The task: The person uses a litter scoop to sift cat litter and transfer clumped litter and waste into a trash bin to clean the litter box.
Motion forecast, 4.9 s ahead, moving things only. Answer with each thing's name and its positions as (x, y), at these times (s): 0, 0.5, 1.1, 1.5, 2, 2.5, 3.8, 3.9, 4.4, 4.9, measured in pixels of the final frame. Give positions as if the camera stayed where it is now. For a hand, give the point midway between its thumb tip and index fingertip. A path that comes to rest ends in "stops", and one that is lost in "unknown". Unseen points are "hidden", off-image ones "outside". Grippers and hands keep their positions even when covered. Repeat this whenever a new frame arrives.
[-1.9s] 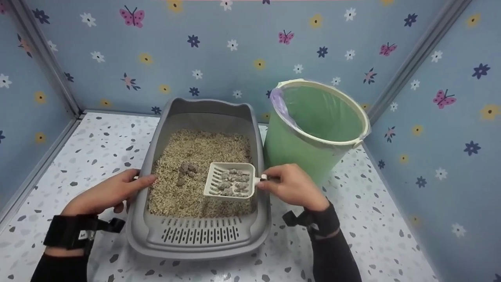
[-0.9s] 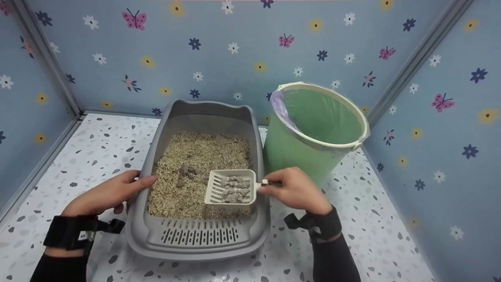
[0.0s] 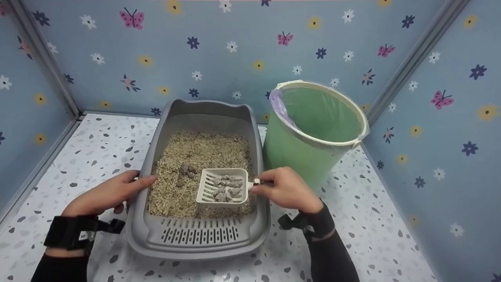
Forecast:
white slotted litter scoop: (225, 186) (226, 184) (231, 172) (246, 150) (285, 113) (309, 101) (315, 113) (315, 114) (318, 109) (320, 104)
right hand: (249, 188) (249, 186) (254, 175) (277, 158) (312, 127) (329, 114) (333, 119) (334, 119) (343, 112) (344, 111)

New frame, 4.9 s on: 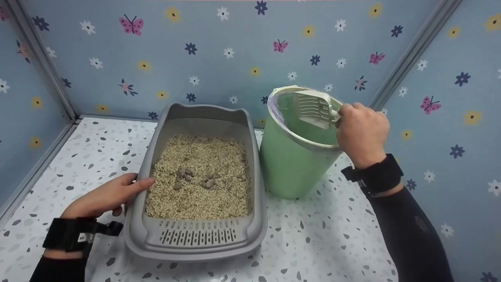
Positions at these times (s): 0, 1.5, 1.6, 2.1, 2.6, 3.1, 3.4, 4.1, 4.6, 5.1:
white slotted litter scoop: (315, 109) (224, 137) (219, 140) (213, 139) (219, 137) (226, 153) (224, 158) (217, 170) (227, 164) (223, 175)
right hand: (337, 115) (247, 140) (241, 139) (227, 132) (230, 129) (228, 134) (224, 137) (214, 144) (222, 142) (218, 153)

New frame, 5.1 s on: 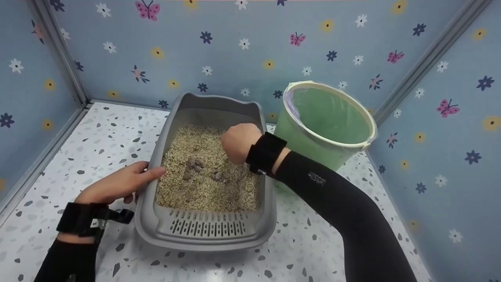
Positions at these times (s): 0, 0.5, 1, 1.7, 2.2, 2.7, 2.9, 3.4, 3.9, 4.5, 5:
white slotted litter scoop: (235, 168) (225, 170) (242, 170) (237, 172) (221, 165) (247, 172) (247, 178) (226, 173) (213, 165) (249, 168) (243, 168)
right hand: (231, 145) (219, 145) (233, 148) (223, 143) (216, 136) (242, 140) (243, 147) (223, 141) (215, 135) (247, 136) (246, 137)

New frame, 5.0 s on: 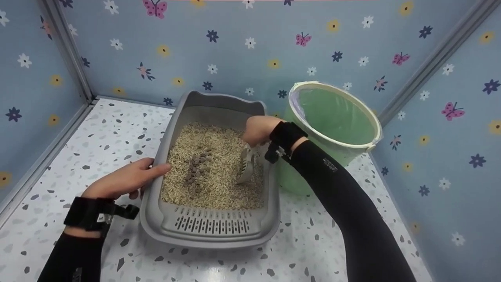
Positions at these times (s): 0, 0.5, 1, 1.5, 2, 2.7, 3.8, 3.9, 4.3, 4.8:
white slotted litter scoop: (247, 167) (237, 170) (235, 168) (223, 165) (210, 163) (197, 162) (193, 162) stops
right hand: (250, 136) (247, 141) (247, 148) (236, 157) (222, 157) (208, 158) stops

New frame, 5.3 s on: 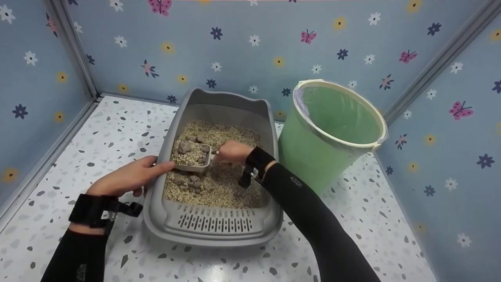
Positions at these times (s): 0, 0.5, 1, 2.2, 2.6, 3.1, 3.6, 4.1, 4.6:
white slotted litter scoop: (193, 156) (196, 148) (205, 137) (234, 139) (241, 145) (243, 146) (244, 146) (243, 148) (248, 151)
right hand: (214, 156) (219, 151) (229, 145) (257, 154) (263, 160) (265, 159) stops

